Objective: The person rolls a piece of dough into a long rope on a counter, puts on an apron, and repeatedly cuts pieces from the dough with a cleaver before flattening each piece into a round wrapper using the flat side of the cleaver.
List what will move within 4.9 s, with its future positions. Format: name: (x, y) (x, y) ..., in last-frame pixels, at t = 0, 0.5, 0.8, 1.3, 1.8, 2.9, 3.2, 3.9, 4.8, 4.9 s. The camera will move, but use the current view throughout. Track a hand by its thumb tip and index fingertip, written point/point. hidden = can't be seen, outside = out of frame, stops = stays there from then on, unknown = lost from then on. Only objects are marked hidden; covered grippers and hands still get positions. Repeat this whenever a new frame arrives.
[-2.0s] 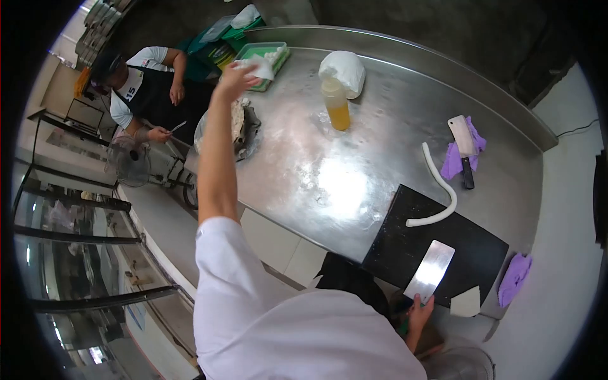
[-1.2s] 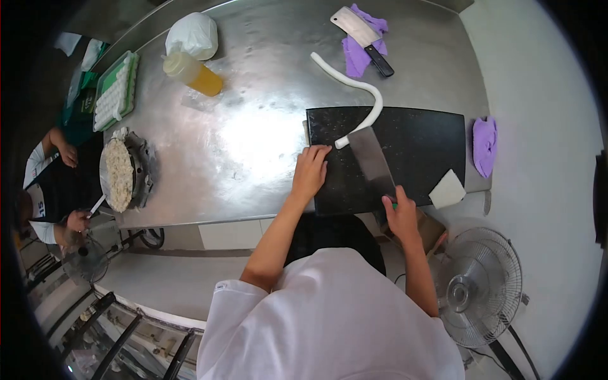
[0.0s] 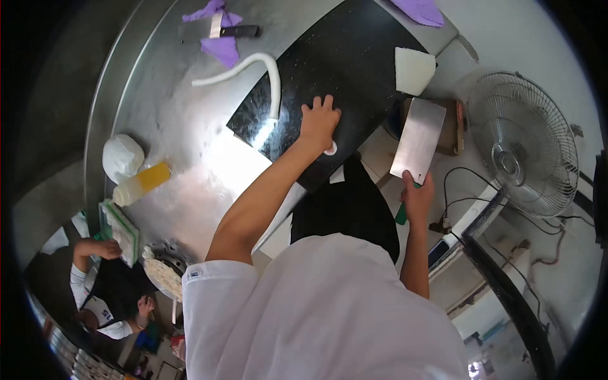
green-handled cleaver: (417, 144) (434, 89) (427, 78) (414, 162) (345, 162) (337, 149) (358, 130) (341, 157) (352, 145) (356, 131)
left hand: (326, 141)/(333, 115) (366, 144)/(357, 108) (369, 146)/(359, 116) (373, 122)/(373, 95) (350, 98)/(326, 71) (352, 150)/(380, 117) (373, 132)/(402, 100) (361, 161)/(385, 128) (371, 140)/(384, 103) (375, 131)/(381, 90)
right hand: (406, 169)/(412, 167) (424, 102)/(421, 107) (424, 93)/(427, 95) (402, 179)/(405, 192) (347, 185)/(359, 177) (328, 173)/(352, 157) (346, 151)/(370, 139) (343, 175)/(368, 158) (360, 174)/(372, 148) (364, 161)/(377, 133)

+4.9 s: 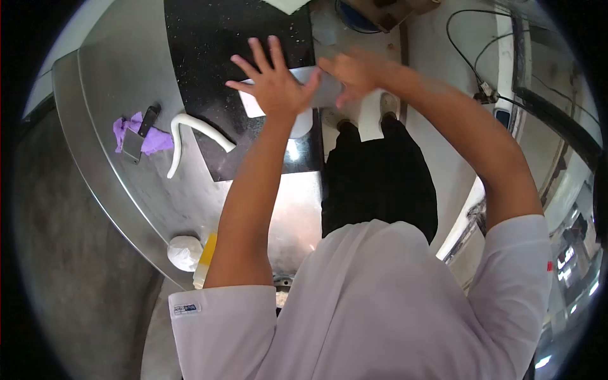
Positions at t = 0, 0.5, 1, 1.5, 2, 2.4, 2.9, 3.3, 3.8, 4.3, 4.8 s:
green-handled cleaver: (299, 89) (305, 72) (299, 103) (292, 85) (334, 124) (336, 76) (307, 161) (293, 126) (222, 137) (246, 125) (363, 79)
round dough wrapper: (300, 123) (300, 123) (300, 123) (300, 123) (300, 123) (291, 123) (246, 144) (227, 159) (221, 163) stops
round dough wrapper: hidden hidden hidden hidden hidden hidden hidden hidden hidden (225, 152) (300, 124)
left hand: (316, 69)/(272, 34) (314, 52)/(263, 20) (315, 97)/(304, 47) (311, 79)/(305, 31) (287, 108)/(315, 95) (283, 104)/(290, 100) (238, 157)/(232, 147) (224, 178)/(218, 176) (222, 182)/(206, 174) (228, 154)/(219, 150) (289, 122)/(266, 96)
right hand: (339, 104)/(323, 67) (335, 87)/(318, 50) (325, 124)/(324, 89) (315, 115)/(320, 77) (346, 156)/(355, 126) (360, 106)/(366, 79) (335, 181)/(334, 161) (324, 140)/(326, 122) (250, 116)/(244, 106) (278, 119)/(272, 104) (379, 116)/(391, 107)

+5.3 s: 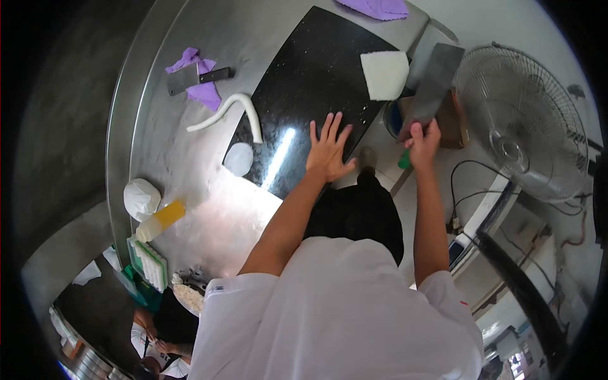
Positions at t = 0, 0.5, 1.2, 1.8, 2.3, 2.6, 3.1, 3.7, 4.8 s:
green-handled cleaver: (431, 94) (396, 81) (390, 194) (325, 173) (324, 169) (330, 153) (334, 156) (339, 172) (347, 150)
left hand: (353, 158)/(348, 122) (347, 163)/(337, 136) (341, 144)/(326, 124) (343, 163)/(335, 120) (343, 172)/(356, 130) (344, 157)/(362, 117) (352, 156)/(358, 112) (356, 167)/(363, 128) (364, 142)/(354, 98)
right hand: (413, 117)/(413, 114) (393, 92)/(399, 99) (380, 209)/(384, 220) (331, 199)/(347, 173) (323, 191)/(346, 168) (327, 181)/(349, 159) (338, 186)/(354, 161) (344, 201)/(358, 174) (368, 171)/(366, 136)

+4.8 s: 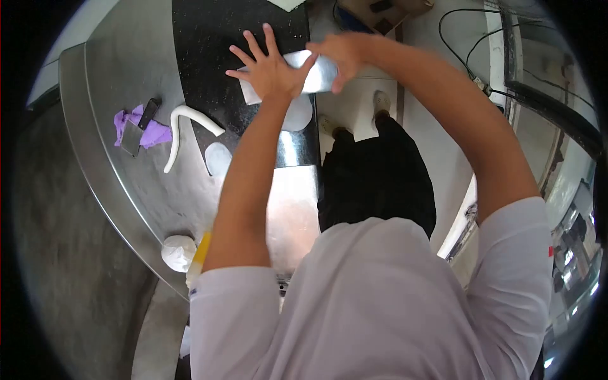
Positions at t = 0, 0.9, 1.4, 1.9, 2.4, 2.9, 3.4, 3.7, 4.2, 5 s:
green-handled cleaver: (304, 74) (291, 83) (292, 64) (311, 160) (329, 152) (332, 160) (335, 162) (336, 161) (332, 158) (313, 164)
round dough wrapper: (296, 113) (296, 113) (296, 113) (293, 110) (278, 91) (279, 91) (277, 87) (276, 88) (247, 94) (222, 152)
left hand: (316, 54)/(267, 23) (310, 80)/(294, 33) (286, 102)/(306, 77) (282, 111)/(288, 96) (263, 84)/(257, 81) (274, 75)/(267, 73) (266, 71)/(263, 70) (272, 68)/(267, 67) (241, 94)/(240, 84) (209, 169)/(200, 169)
right hand: (343, 80)/(313, 47) (318, 109)/(316, 74) (318, 86)/(318, 64) (339, 179)/(339, 159) (355, 175)/(360, 158) (356, 183)/(363, 165) (358, 186)/(369, 170) (358, 185)/(367, 169) (355, 183)/(358, 163) (341, 185)/(341, 160)

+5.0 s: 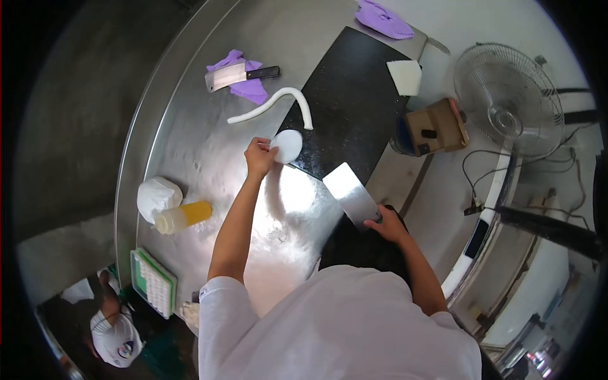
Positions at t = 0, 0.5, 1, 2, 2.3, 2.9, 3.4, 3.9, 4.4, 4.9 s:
green-handled cleaver: (352, 197) (342, 118) (323, 113) (431, 116) (422, 73) (425, 74) (433, 121) (410, 141) (415, 148) (383, 146)
round dough wrapper: (286, 146) (289, 141) (284, 147) (284, 147) (284, 147) (284, 147) (284, 147) (287, 144) (287, 143) (281, 184)
round dough wrapper: hidden hidden (306, 122) (363, 152) stops
left hand: (275, 145)/(267, 140) (289, 142)/(288, 132) (307, 122)/(302, 118) (382, 125)/(363, 110) (387, 132)/(364, 106) (390, 148)/(381, 124) (348, 128)/(339, 113) (279, 150)/(276, 156) (274, 148)/(272, 152) (277, 185)/(265, 184)
right hand: (366, 221)/(372, 206) (372, 130)/(375, 122) (356, 116)/(356, 112) (430, 136)/(432, 135) (422, 85)/(421, 89) (421, 81)/(425, 92) (430, 131)/(432, 147) (413, 157)/(416, 165) (418, 164)/(420, 168) (390, 163)/(391, 164)

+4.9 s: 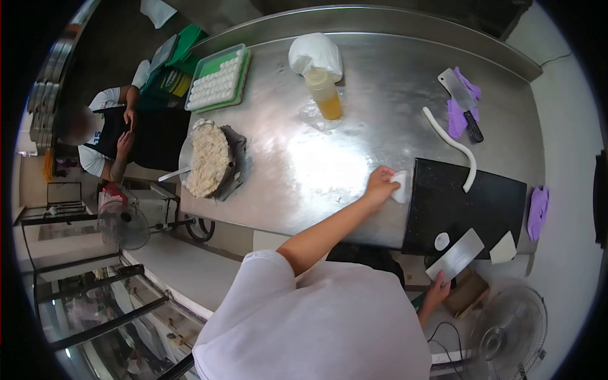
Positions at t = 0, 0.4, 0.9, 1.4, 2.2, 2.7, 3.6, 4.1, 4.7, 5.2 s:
green-handled cleaver: (454, 257) (449, 244) (469, 272) (452, 268) (446, 244) (447, 246) (451, 252) (449, 257) (464, 252) (458, 255)
left hand: (398, 183)/(394, 171) (203, 99)/(208, 102) (409, 208)/(413, 202) (491, 243)/(497, 229) (452, 251)/(479, 242) (450, 256)/(477, 250) (453, 260)/(480, 250) (453, 265)/(480, 251) (470, 259)/(495, 238) (461, 263)/(488, 244)
right hand: (444, 269)/(441, 270) (438, 257)/(438, 259) (453, 283)/(450, 287) (442, 283)/(446, 281) (429, 256)/(445, 257) (430, 258)/(443, 260) (434, 267)/(448, 264) (434, 274)/(449, 268) (454, 266)/(473, 258) (446, 272)/(460, 263)

